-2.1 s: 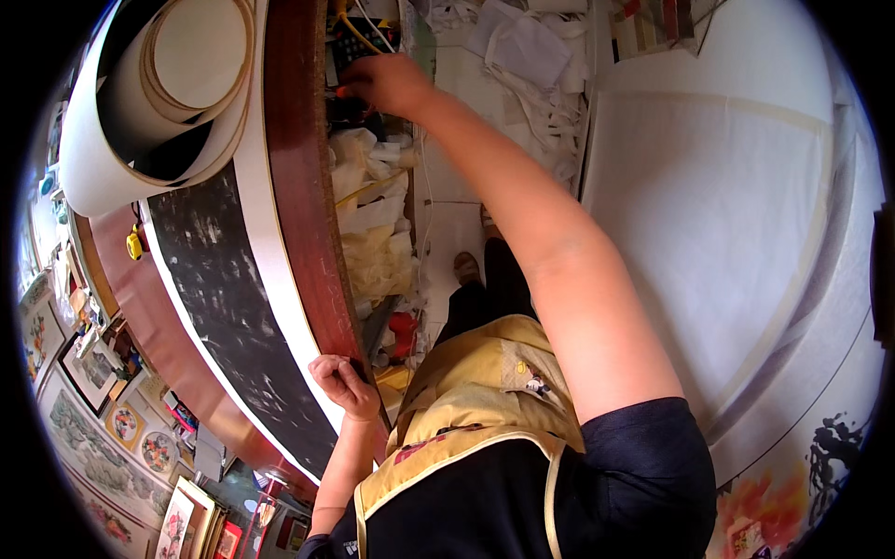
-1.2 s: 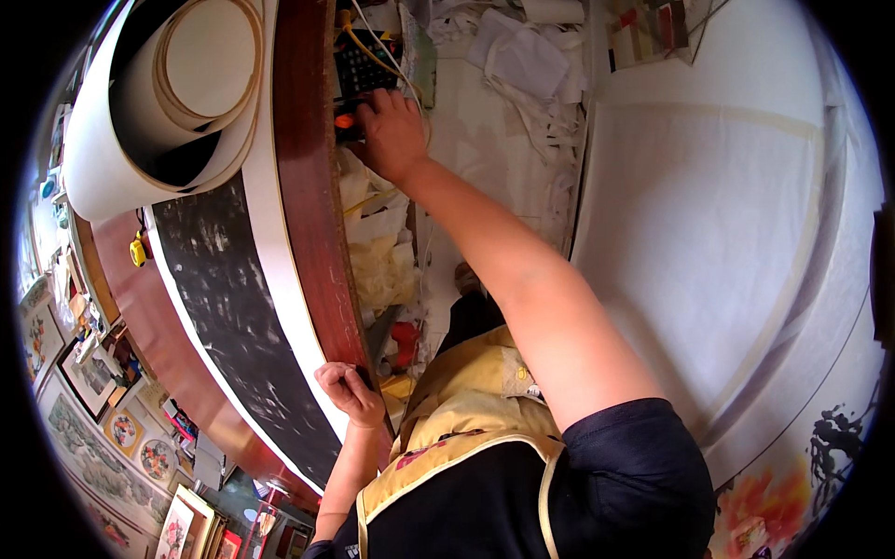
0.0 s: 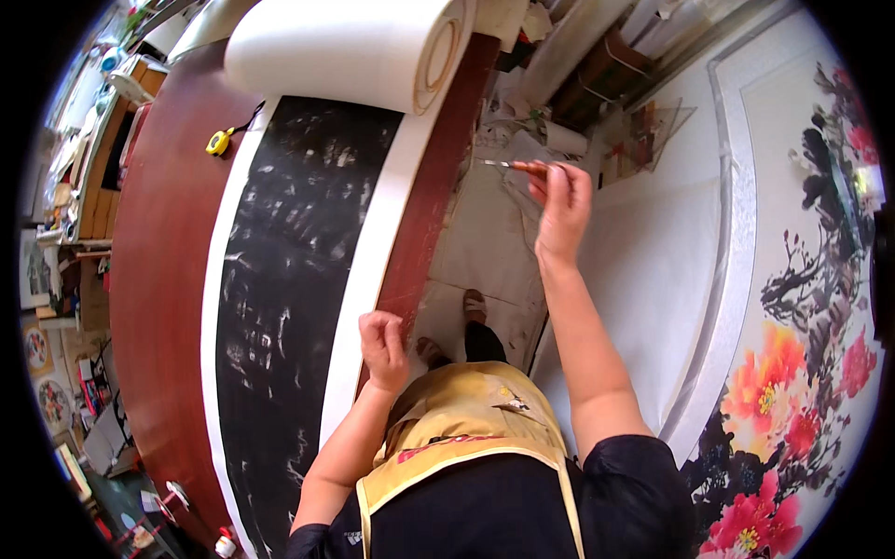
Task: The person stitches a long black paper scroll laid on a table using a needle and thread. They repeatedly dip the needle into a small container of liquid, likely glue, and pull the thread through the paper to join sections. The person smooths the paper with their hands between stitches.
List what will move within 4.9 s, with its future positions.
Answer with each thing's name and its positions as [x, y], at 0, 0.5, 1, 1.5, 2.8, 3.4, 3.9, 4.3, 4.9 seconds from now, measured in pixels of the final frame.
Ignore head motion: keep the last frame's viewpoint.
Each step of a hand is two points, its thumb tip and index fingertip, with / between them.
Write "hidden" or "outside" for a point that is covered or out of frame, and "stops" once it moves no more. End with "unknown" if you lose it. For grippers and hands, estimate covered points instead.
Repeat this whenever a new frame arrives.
knife with reddish-brown handle: [520, 166] [472, 142] hidden hidden hidden hidden hidden hidden hidden
left hand: [388, 322]/[393, 322] [379, 351]/[380, 354] [373, 352]/[373, 355] [359, 426]/[357, 429] outside outside outside outside outside
right hand: [557, 168]/[553, 166] [464, 148]/[468, 140] [467, 191]/[472, 180] [357, 423]/[352, 417] outside outside outside outside outside

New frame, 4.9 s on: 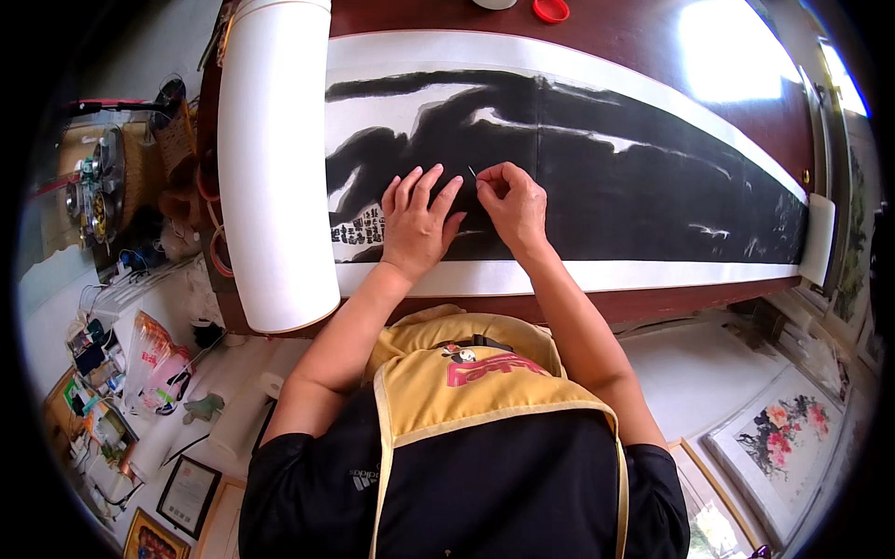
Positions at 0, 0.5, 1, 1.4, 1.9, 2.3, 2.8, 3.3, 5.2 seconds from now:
thin metal needle: [473, 172] [471, 173] [471, 173] [462, 172] [454, 175] stops
left hand: [455, 214]/[460, 179] [454, 212]/[455, 181] [451, 211]/[453, 182] [442, 210]/[442, 181] [437, 210]/[433, 179] stops
right hand: [481, 184]/[485, 180] [481, 184]/[484, 181] [478, 184]/[482, 184] [469, 184]/[474, 181] [459, 185]/[463, 187] [461, 184]/[466, 184] [462, 185]/[466, 185] [460, 185]/[465, 185] [457, 178]/[463, 178]

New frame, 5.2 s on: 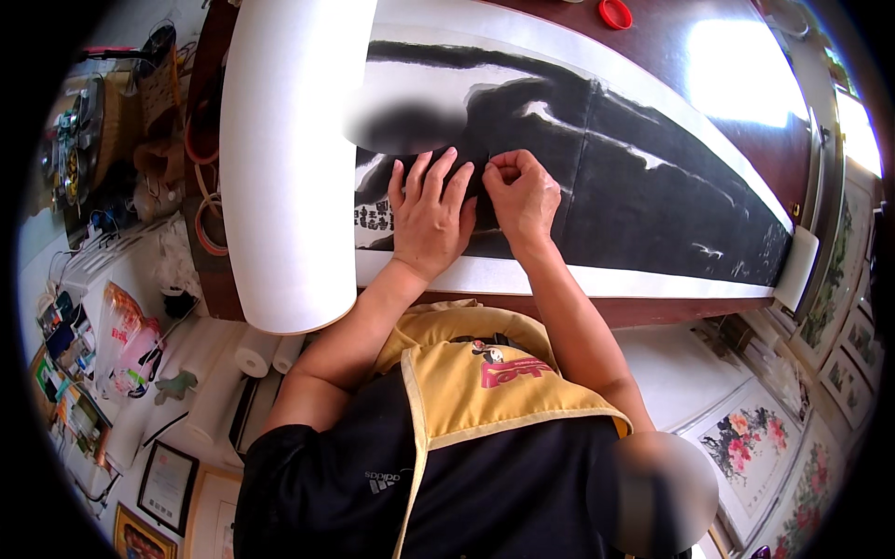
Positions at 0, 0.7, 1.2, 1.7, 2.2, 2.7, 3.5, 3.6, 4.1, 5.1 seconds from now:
thin metal needle: [488, 158] [501, 183] hidden hidden hidden hidden hidden hidden hidden hidden
left hand: [467, 201]/[470, 169] [466, 201]/[469, 168] [466, 204]/[467, 170] [467, 206]/[466, 175] [559, 134]/[525, 70] [601, 5]/outside unknown
right hand: [492, 169]/[496, 168] [516, 186]/[519, 181] outside outside outside [709, 13]/[715, 11] unknown

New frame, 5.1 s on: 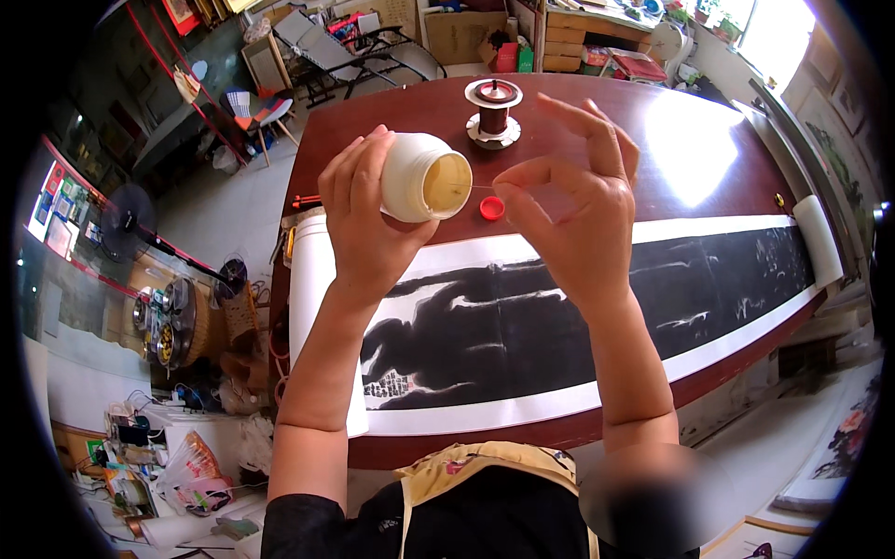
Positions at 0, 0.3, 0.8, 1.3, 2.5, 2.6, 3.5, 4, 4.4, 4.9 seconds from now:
small white glue jar: [422, 177] [415, 187] [425, 205] [426, 206] [434, 226] stops
thin metal needle: [482, 186] [470, 188] [477, 233] [478, 234] [451, 350] stops
left hand: [426, 209]/[394, 136] [430, 210]/[393, 161] [442, 215]/[414, 197] [445, 221]/[412, 187] [428, 387]/[422, 368] [428, 388]/[422, 369] [425, 395]/[427, 379] stops
right hand: [512, 191]/[512, 188] [492, 191]/[487, 196] [494, 236]/[486, 238] [486, 234]/[486, 239] [456, 357]/[462, 359] stops

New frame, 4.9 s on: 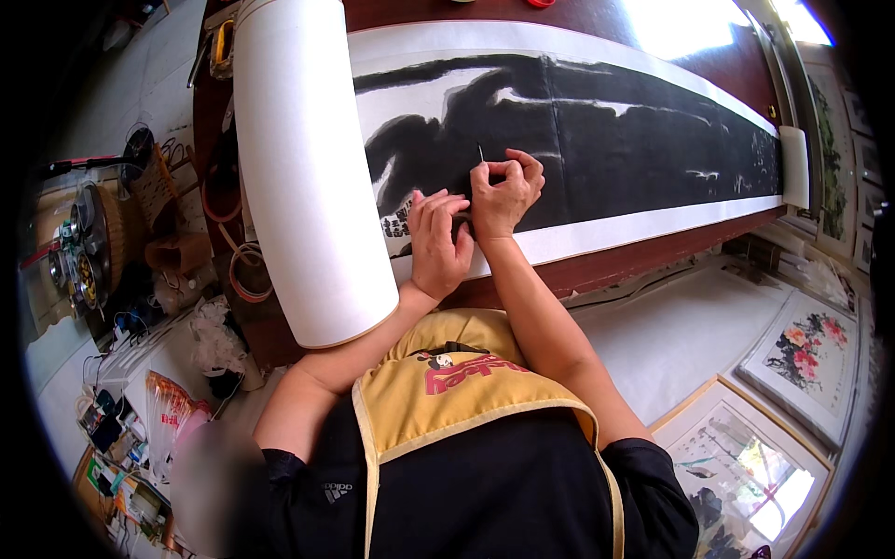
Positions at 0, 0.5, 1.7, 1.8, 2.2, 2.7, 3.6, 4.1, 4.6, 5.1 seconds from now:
thin metal needle: [481, 154] [481, 149] [483, 149] [482, 147] [483, 142] [483, 144] [482, 146] [482, 146] [537, 159] [570, 157]
right hand: [482, 167]/[488, 173] [482, 164]/[487, 169] [489, 159]/[493, 158] [489, 157]/[492, 157] [487, 151]/[491, 152] [488, 153]/[493, 153] [487, 153]/[492, 154] [485, 156]/[492, 156] [538, 166]/[539, 167] [571, 164]/[572, 166]

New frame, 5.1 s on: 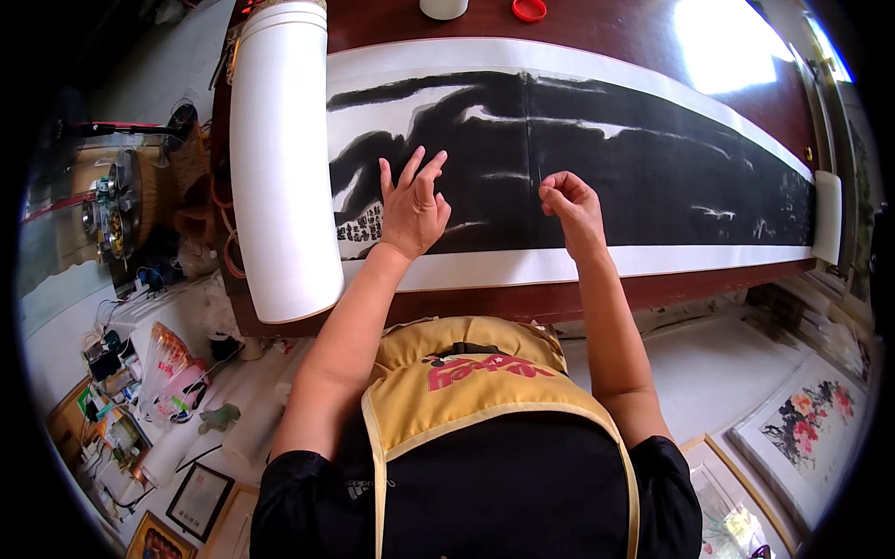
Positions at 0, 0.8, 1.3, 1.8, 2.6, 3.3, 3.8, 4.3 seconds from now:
thin metal needle: [541, 179] hidden hidden hidden [444, 186] hidden hidden hidden
left hand: [436, 195]/[440, 156] [441, 148]/[411, 144] [427, 167]/[408, 144] [427, 166]/[409, 144] [416, 158]/[409, 146] [441, 158]/[411, 145] [430, 162]/[411, 146] [434, 165]/[412, 146]

